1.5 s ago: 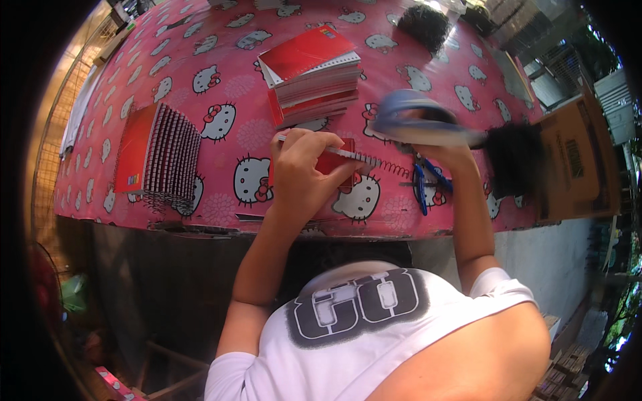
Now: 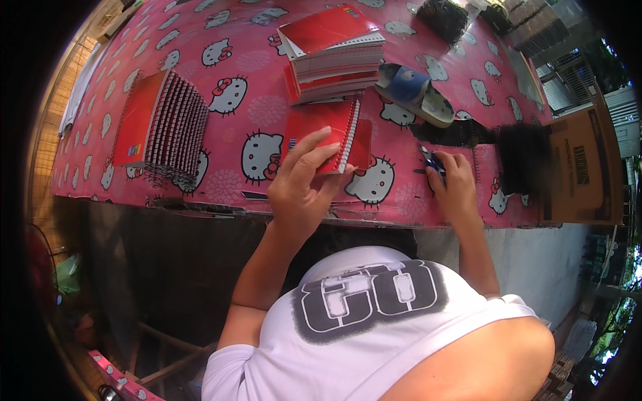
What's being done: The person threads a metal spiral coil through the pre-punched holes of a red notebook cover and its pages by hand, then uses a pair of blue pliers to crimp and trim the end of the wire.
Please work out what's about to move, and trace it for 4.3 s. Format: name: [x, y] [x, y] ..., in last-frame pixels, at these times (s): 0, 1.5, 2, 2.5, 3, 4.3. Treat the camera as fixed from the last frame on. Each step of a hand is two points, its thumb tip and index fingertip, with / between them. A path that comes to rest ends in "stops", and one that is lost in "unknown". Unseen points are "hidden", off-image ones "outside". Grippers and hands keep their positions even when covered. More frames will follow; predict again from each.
red notebook: [321, 135] [149, 115] [140, 114] stops
red notebook: [359, 150] [359, 150] [349, 138] [329, 137] stops
black spiral coil: [350, 135] [168, 114] hidden hidden hidden hidden
left hand: [343, 164]/[340, 147] [92, 161]/[119, 127] [125, 212]/[117, 173] [333, 146]/[326, 104] [360, 136]/[354, 121] [354, 140]/[355, 123]
right hand: [422, 174]/[433, 154] [152, 84]/[158, 61] [361, 125]/[380, 103] [349, 145]/[363, 130] [455, 126]/[456, 109] [373, 139]/[381, 131]

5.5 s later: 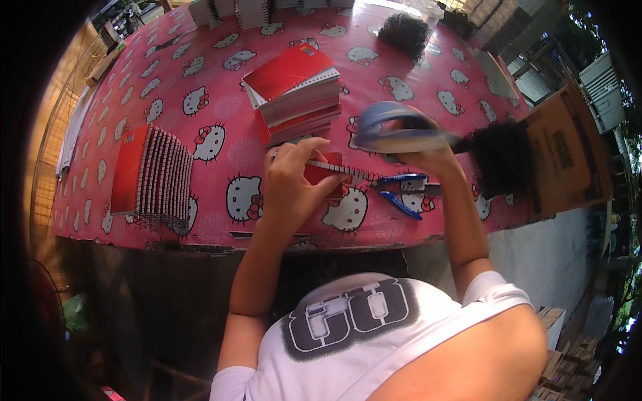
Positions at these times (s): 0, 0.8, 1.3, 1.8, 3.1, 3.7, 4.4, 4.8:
blue slide sandal: [403, 130] [403, 114] [402, 136] stops
blue-handled pliers: [399, 191] [399, 191] [393, 194] [358, 205] [400, 189] stops
red notebook: [316, 165] [328, 161] [329, 167] [316, 164] [126, 169] stops
red notebook: [325, 180] [325, 180] [325, 180] [325, 180] [307, 174] stops
black spiral coil: [349, 172] [333, 152] [338, 166] [330, 156] hidden hidden hidden hidden
black spiral coil: hidden hidden hidden hidden hidden hidden [475, 143] [376, 167]
left hand: [340, 177]/[326, 149] [295, 161]/[291, 144] [317, 180]/[303, 168] [323, 185]/[314, 181] [215, 171]/[205, 154] [306, 177]/[282, 141] [323, 175]/[319, 162] [332, 178]/[324, 163]
right hand: [384, 151]/[387, 130] [419, 134]/[424, 117] [396, 206]/[403, 180] [368, 222]/[372, 183] [333, 177]/[358, 152] [325, 184]/[340, 170] [475, 145]/[475, 136] [371, 174]/[371, 158]

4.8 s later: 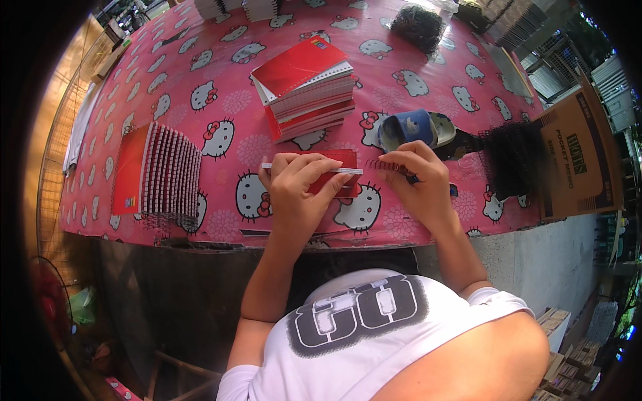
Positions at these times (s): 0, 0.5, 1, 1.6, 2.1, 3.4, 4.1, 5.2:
blue slide sandal: [416, 131] [416, 131] [416, 131] [410, 135] [389, 144] [412, 122] stops
blue-handled pliers: [411, 178] [411, 178] [411, 178] [411, 178] [411, 178] [411, 178] [354, 214] hidden
red notebook: [316, 170] [316, 170] [311, 171] [309, 179] [323, 170] [306, 156] [308, 167] [128, 168]
black spiral coil: [389, 165] [386, 167] [368, 171] [373, 181] [370, 178] [313, 146] [328, 165] [161, 169]
left hand: [344, 177]/[336, 162] [343, 176]/[336, 162] [336, 182]/[336, 164] [342, 187]/[333, 168] [350, 181]/[332, 163] [303, 172]/[291, 166] [317, 199]/[317, 188] [92, 249]/[92, 211]
right hand: [385, 173]/[385, 156] [376, 174]/[376, 163] [358, 178]/[359, 161] [420, 143]/[425, 129] [390, 156]/[394, 129] [420, 165]/[436, 139] [358, 227]/[359, 200] [133, 140]/[124, 118]

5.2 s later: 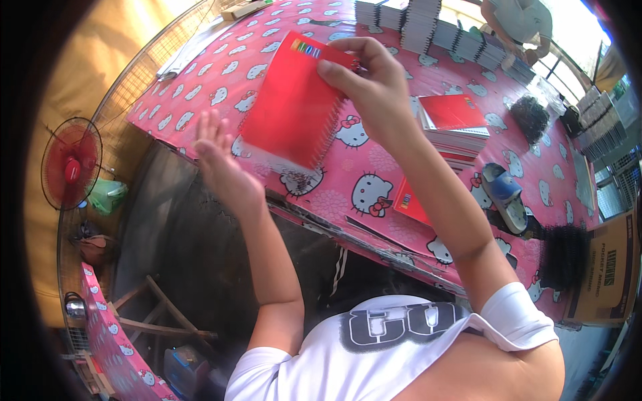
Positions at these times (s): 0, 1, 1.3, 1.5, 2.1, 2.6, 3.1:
red notebook: [411, 203] [432, 206] [431, 202] [435, 195] [422, 199] [433, 185] [433, 181]
black spiral coil: hidden hidden [544, 231] [498, 220] [493, 210] [489, 213] hidden
left hand: [208, 138]/[219, 111] [439, 194]/[439, 181] [438, 191]/[441, 182] [439, 194]/[450, 186] [443, 192]/[439, 183] [450, 196]/[455, 189] [450, 198]/[458, 180]
right hand: [322, 82]/[320, 59] [547, 244]/[552, 244] [545, 233]/[548, 224] [496, 225]/[498, 210] [482, 210]/[487, 200] [480, 216]/[481, 204] [453, 240]/[461, 198]

